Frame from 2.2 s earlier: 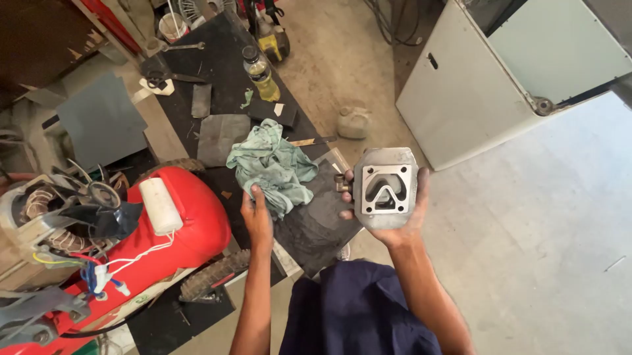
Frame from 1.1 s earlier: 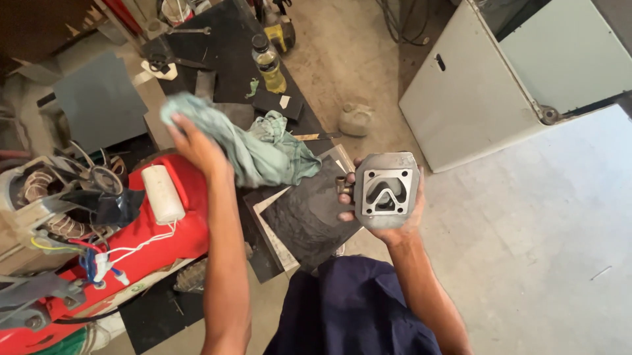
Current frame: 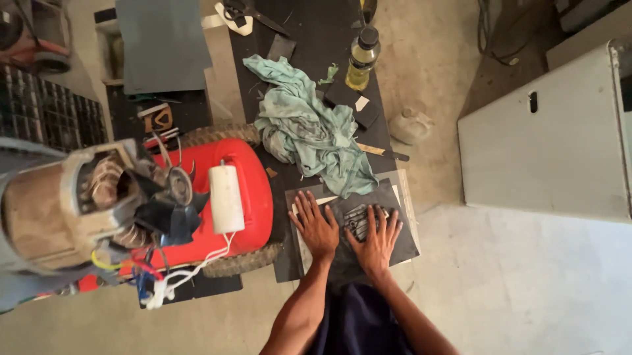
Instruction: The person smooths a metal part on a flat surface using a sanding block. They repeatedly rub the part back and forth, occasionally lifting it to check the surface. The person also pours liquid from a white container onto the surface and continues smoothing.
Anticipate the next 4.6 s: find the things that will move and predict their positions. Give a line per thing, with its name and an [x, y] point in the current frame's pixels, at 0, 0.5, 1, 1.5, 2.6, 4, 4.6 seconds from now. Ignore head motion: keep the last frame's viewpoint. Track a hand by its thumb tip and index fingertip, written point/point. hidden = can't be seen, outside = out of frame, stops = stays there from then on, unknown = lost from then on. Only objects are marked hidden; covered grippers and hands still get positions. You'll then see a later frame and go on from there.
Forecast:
aluminium cylinder head: [363, 223] [367, 217] [368, 223] [363, 218] [369, 241] [375, 233] [358, 224]
dark sandpaper sheet: [354, 235] [351, 222] [348, 219] [349, 220] [350, 232] [347, 228] [345, 229]
right hand: [345, 232]/[369, 207] [348, 222]/[356, 201] [350, 232]/[354, 212] [342, 225]/[350, 205] [349, 246]/[357, 227] [358, 232]/[368, 213] [344, 227]/[360, 203]

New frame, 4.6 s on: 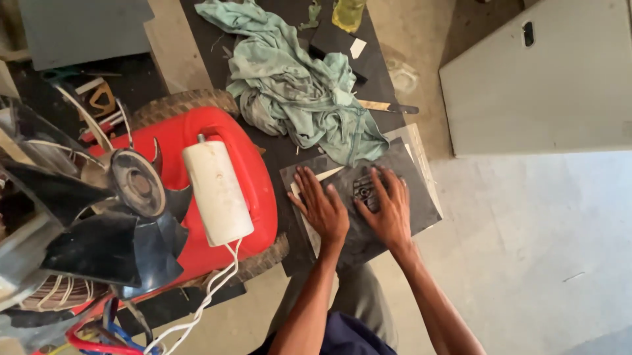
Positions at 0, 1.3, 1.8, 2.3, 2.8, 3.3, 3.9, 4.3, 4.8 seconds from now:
aluminium cylinder head: [373, 194] [383, 211] [369, 212] [391, 193] [374, 214] [378, 185] [392, 192] [372, 188] [384, 209]
left hand: [330, 185]/[308, 170] [354, 241]/[338, 190] stops
right hand: [356, 201]/[372, 170] [362, 227]/[374, 195] [349, 228]/[358, 196] [368, 202]/[386, 171] [353, 235]/[360, 200] [362, 197]/[379, 166] [374, 201]/[389, 173] [355, 199]/[366, 169] [372, 227]/[378, 192]

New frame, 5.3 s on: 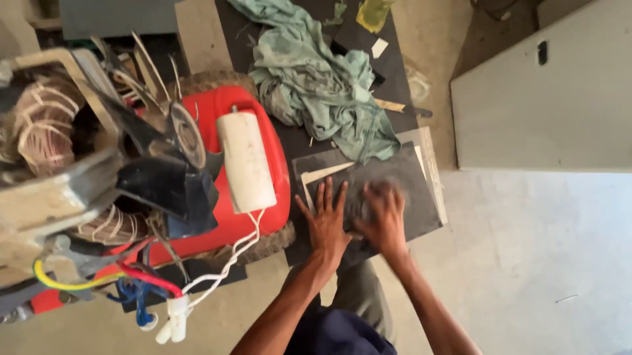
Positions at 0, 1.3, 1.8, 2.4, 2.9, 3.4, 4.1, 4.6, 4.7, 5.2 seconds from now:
aluminium cylinder head: [374, 201] [383, 216] [382, 183] [382, 183] [404, 194] [384, 214] [404, 192] [387, 214] [407, 190] [394, 214]
right hand: [355, 219]/[364, 187] [361, 233]/[370, 200] [367, 194]/[381, 167] [366, 193]/[381, 164] [384, 202]/[402, 176] [364, 235]/[370, 201] [388, 202]/[404, 173] [365, 232]/[374, 202] [390, 200]/[407, 172] [371, 231]/[380, 199]

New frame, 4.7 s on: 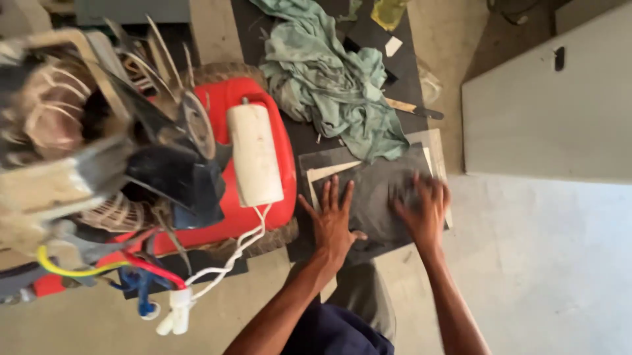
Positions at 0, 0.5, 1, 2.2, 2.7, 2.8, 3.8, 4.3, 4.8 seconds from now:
aluminium cylinder head: [415, 194] [400, 217] [387, 193] [383, 208] [406, 183] [385, 215] [489, 274] outside [545, 238]
left hand: [364, 237]/[352, 183] [363, 235]/[352, 180] [362, 237]/[352, 183] [362, 237]/[352, 183] [363, 238]/[352, 182] [360, 237]/[352, 182] [359, 236]/[352, 182] [372, 206]/[364, 172] [359, 110]/[353, 101]
right hand: [397, 202]/[416, 176] [375, 233]/[387, 201] [366, 207]/[378, 182] [360, 226]/[369, 195] [384, 202]/[398, 172] [361, 233]/[371, 200] [553, 259]/[493, 230] outside/[625, 280] outside/[552, 181]

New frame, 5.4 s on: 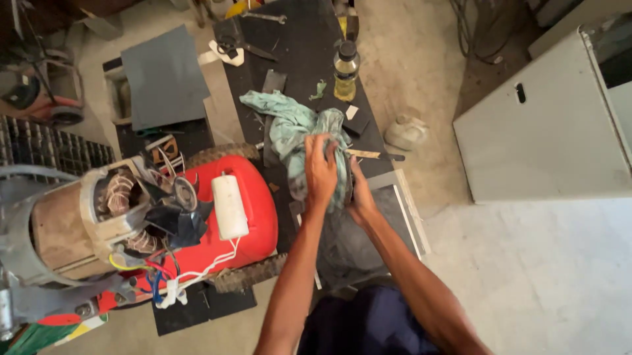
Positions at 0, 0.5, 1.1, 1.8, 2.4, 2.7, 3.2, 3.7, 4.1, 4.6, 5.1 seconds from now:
aluminium cylinder head: [347, 180] [348, 175] [380, 149] [425, 183] [540, 241] [526, 235] [343, 135] [382, 164] [426, 182] [428, 211] [394, 250]
left hand: [335, 141]/[332, 136] [342, 146]/[337, 144] [319, 160]/[318, 157] [333, 173]/[322, 164] [337, 193]/[329, 180] [326, 178]/[316, 174] [323, 121]/[318, 123] [289, 122]/[281, 128] [275, 116]/[261, 118] [282, 119]/[248, 132] [333, 241]/[330, 225]
right hand: [350, 150]/[333, 154] [352, 153]/[336, 156] [400, 127]/[374, 129] [464, 154]/[417, 134] [612, 246]/[558, 174] [601, 231]/[540, 169] [347, 138]/[345, 118] [409, 141]/[381, 136] [469, 157]/[426, 132] [470, 187]/[417, 178] [404, 239]/[398, 224]

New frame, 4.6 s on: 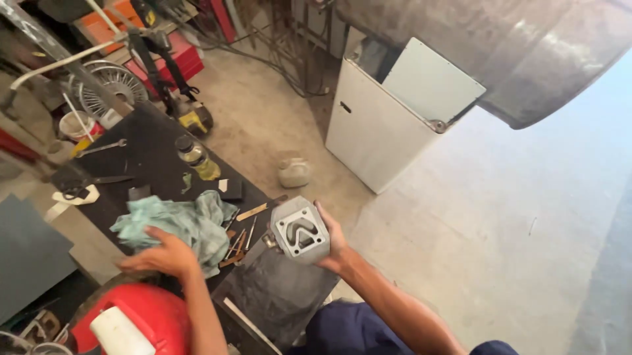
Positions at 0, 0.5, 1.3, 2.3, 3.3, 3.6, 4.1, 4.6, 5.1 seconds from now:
aluminium cylinder head: [299, 231] [311, 276] [289, 281] [282, 263] [291, 271] [290, 268] [288, 279] [298, 280] [289, 284]
left hand: [149, 229]/[119, 260] [261, 303]/[250, 292] [263, 290]/[253, 279] [255, 288]/[248, 276] [255, 288]/[247, 276] [259, 290]/[247, 275] stops
right hand: [313, 197]/[279, 211] [311, 262]/[304, 252] [273, 293]/[277, 273] [267, 268]/[271, 252] [274, 280]/[278, 263] [277, 276]/[280, 259] [272, 293]/[272, 273] [282, 286]/[284, 268] [272, 295]/[273, 275]

